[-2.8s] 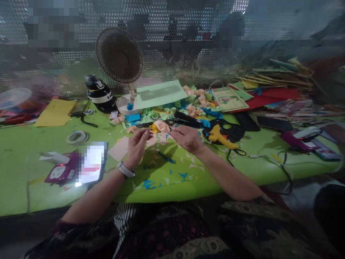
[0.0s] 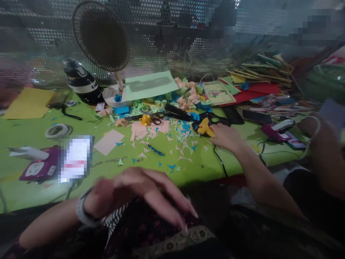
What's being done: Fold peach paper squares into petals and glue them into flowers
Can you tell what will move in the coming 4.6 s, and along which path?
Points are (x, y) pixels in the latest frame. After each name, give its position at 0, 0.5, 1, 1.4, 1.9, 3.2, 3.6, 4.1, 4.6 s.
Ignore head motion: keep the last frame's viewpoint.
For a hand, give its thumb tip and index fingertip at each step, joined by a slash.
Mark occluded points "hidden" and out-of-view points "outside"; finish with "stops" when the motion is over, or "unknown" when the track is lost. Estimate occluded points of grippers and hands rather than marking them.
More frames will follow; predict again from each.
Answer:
yellow hot glue gun: (205, 128) (209, 111) (131, 116) (111, 114) (115, 114) (136, 126) (137, 128) (140, 128) (142, 129)
yellow and black utility knife: (137, 118) (137, 118) (137, 118) (137, 118) (137, 118) (147, 111) (150, 126) (156, 124) (159, 121)
black-handled scissors: (155, 120) (155, 120) (155, 120) (155, 119) (167, 138) stops
right hand: (212, 138)/(211, 131) (204, 124)/(206, 113) (136, 142)/(134, 122) (158, 120)/(158, 114) (170, 127)/(168, 120) (162, 127)/(161, 120) (159, 131)/(164, 123) (166, 128)/(171, 126) (167, 126)/(175, 124)

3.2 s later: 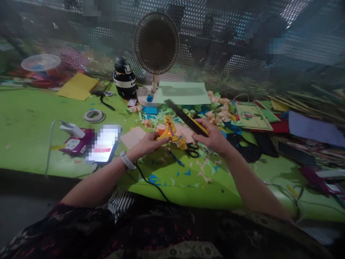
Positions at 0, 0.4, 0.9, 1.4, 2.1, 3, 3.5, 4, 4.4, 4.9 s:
yellow hot glue gun: (169, 131) (170, 134) (172, 134) (173, 135) (178, 140) (174, 138) (175, 139) (179, 141) (180, 142) (170, 130)
yellow and black utility knife: (190, 121) (184, 135) (192, 135) (195, 132) (211, 124) (194, 134) (203, 128) (207, 130) (211, 124) (188, 136)
left hand: (173, 139)/(165, 144) (173, 141)/(167, 145) (173, 144)/(162, 148) (174, 145)/(163, 149) (176, 149)/(168, 153) (171, 147)/(160, 150) (174, 147)/(159, 150) (175, 150)/(168, 154) (175, 152)/(169, 155) (168, 139)/(158, 147)
right hand: (191, 137)/(190, 130) (186, 140)/(190, 134) (194, 140)/(196, 138) (196, 139)/(201, 137) (211, 129)/(209, 134) (194, 139)/(198, 139) (205, 133)/(204, 135) (212, 132)/(207, 135) (211, 127)/(207, 133) (192, 141)/(197, 135)

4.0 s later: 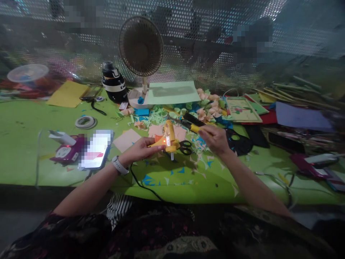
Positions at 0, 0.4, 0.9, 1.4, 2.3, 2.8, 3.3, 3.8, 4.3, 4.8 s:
yellow hot glue gun: (168, 140) (169, 141) (159, 130) (156, 130) (170, 137) (170, 137) (163, 127) (220, 129) (228, 141) (228, 140)
yellow and black utility knife: (192, 127) (196, 121) (177, 135) (174, 134) (146, 122) (132, 123) (126, 126) stops
left hand: (166, 149)/(161, 154) (165, 151)/(160, 154) (159, 139)/(151, 148) (156, 139)/(150, 145) (166, 151)/(159, 155) (165, 151)/(163, 154) (157, 133)/(160, 140) (199, 153)/(198, 151) (165, 160)/(166, 160) (146, 135)/(146, 133)
right hand: (200, 128)/(197, 132) (199, 124)/(197, 130) (182, 139)/(188, 133) (178, 139)/(187, 137) (151, 123)/(153, 125) (134, 122)/(139, 125) (162, 124)/(156, 128) (209, 137)/(201, 133) (231, 145)/(234, 143) (183, 131)/(181, 130)

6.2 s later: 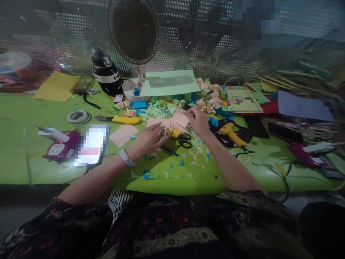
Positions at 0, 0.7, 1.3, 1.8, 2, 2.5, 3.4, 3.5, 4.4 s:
peach paper square: (181, 117) (161, 127) (162, 125) (160, 126) (160, 127) (162, 127) (163, 127) (162, 127) (95, 112)
left hand: (168, 137)/(165, 128) (160, 124)/(154, 131) (159, 125)/(160, 126) (165, 129)/(165, 127) (164, 129)/(165, 128) (164, 127)/(164, 128) (161, 124)/(170, 122) (158, 122)/(169, 120) (75, 96)/(86, 91)
right hand: (184, 111)/(187, 116) (182, 146)/(182, 142) (169, 125)/(170, 128) (168, 126)/(172, 129) (168, 127)/(172, 130) (167, 126)/(175, 124) (160, 130)/(162, 133) (158, 133)/(161, 136) (135, 124)/(129, 119)

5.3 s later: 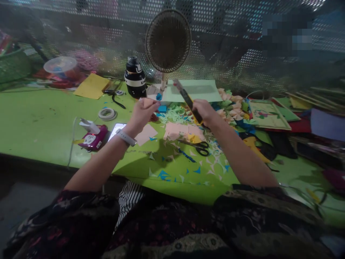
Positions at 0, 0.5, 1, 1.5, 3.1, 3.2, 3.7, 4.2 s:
yellow and black utility knife: (189, 102) (209, 118) (207, 120) (203, 122) (196, 124) (196, 123) (195, 121) (197, 119)
peach paper square: (150, 103) (171, 110) (171, 111) hidden (177, 112) (176, 112) (172, 109) hidden
left hand: (162, 102)/(158, 106) (175, 117)/(171, 116) (174, 117)/(170, 115) unknown
right hand: (190, 109)/(190, 107) (205, 122)/(208, 123) (201, 125)/(203, 125) (198, 126)/(200, 126) (191, 128)/(193, 129) (191, 128)/(192, 129) (191, 126)/(193, 129) (193, 126)/(195, 129)

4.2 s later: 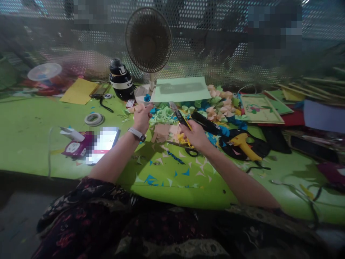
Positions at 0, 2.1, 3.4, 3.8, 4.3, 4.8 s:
yellow and black utility knife: (182, 120) (204, 127) (210, 143) stops
peach paper square: hidden (150, 111) (174, 136) (172, 135) (170, 133) (174, 137)
right hand: (180, 126)/(182, 130) (204, 132)/(203, 129) (173, 139)/(177, 141) (172, 141)/(176, 145) (183, 135)/(182, 134) (179, 144)/(172, 144)

